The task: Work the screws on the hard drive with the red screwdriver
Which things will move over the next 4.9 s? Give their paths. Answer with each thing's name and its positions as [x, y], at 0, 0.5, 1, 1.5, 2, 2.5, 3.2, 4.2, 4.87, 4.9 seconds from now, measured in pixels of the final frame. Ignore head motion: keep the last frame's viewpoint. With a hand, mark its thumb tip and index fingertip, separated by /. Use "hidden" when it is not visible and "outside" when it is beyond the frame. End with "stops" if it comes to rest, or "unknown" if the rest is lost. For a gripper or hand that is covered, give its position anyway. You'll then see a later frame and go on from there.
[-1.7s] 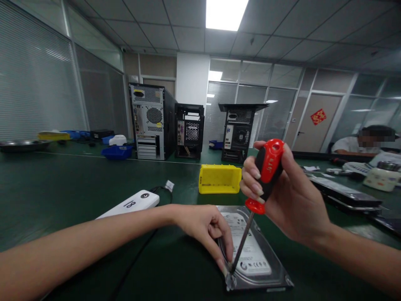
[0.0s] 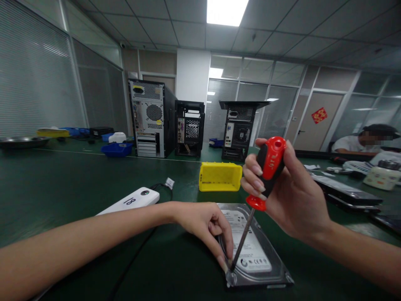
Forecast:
red and black screwdriver: [264, 183] [264, 185] [264, 186] [269, 186] [270, 185] [268, 185] [264, 186] [276, 198] [261, 193] [261, 193]
right hand: [283, 145]/[261, 143] [285, 147]/[262, 144] [285, 148]/[264, 144] [293, 146]/[268, 142] [295, 144]/[270, 140] [291, 145]/[267, 139] [284, 147]/[261, 144] [290, 165]/[278, 155] [272, 160]/[257, 145] [270, 162]/[256, 145]

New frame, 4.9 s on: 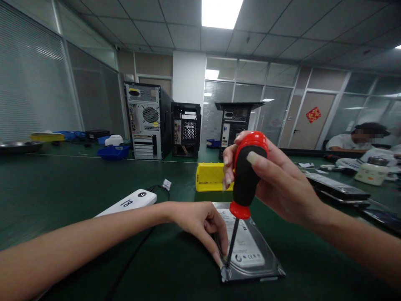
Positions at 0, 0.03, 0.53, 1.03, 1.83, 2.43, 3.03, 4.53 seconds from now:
red and black screwdriver: [244, 188] [244, 188] [247, 188] [256, 190] [251, 188] [248, 186] [251, 187] [247, 188]
right hand: [252, 158]/[241, 145] [251, 160]/[240, 145] [263, 144]/[235, 136] [261, 160]/[245, 139] [252, 153]/[235, 137] [251, 145]/[235, 142] [241, 158]/[241, 141] [252, 148]/[236, 139]

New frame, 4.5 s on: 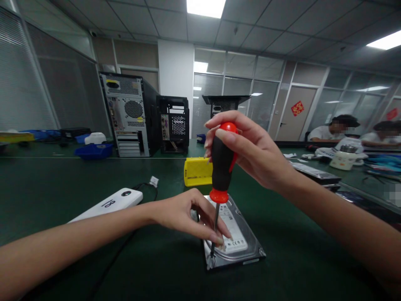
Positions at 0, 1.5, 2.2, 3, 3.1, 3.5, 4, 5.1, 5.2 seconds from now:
red and black screwdriver: [221, 177] [213, 175] [214, 175] [214, 176] [212, 176] [214, 175] [219, 175] [223, 175] [227, 174]
left hand: [215, 243]/[230, 240] [224, 222]/[238, 224] [226, 228]/[241, 229] [213, 236]/[222, 229] [213, 236]/[220, 229] [213, 240]/[218, 228] [214, 235]/[224, 230] [212, 247]/[217, 234] [209, 247]/[217, 234]
right hand: [225, 136]/[210, 128] [210, 130]/[193, 128] [202, 139]/[194, 127] [215, 135]/[204, 131] [216, 133]/[200, 126] [213, 132]/[203, 130] [214, 132]/[208, 131] [235, 118]/[210, 125] [231, 125]/[214, 129]

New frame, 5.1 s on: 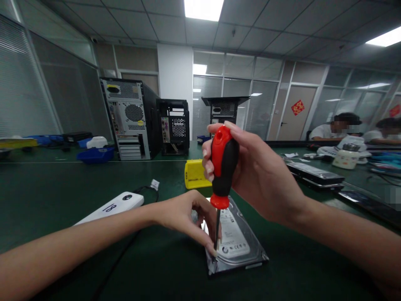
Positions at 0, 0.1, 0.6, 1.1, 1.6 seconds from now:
red and black screwdriver: [222, 181] [225, 181] [228, 181] [228, 184] [235, 190]
left hand: [213, 254]/[219, 240] [210, 253]/[218, 240] [209, 263]/[221, 259] [212, 269]/[221, 260] [215, 271]/[223, 262]
right hand: [232, 125]/[208, 131] [228, 132]/[212, 134] [215, 152]/[219, 149] [215, 153]/[212, 132] [223, 158]/[217, 115]

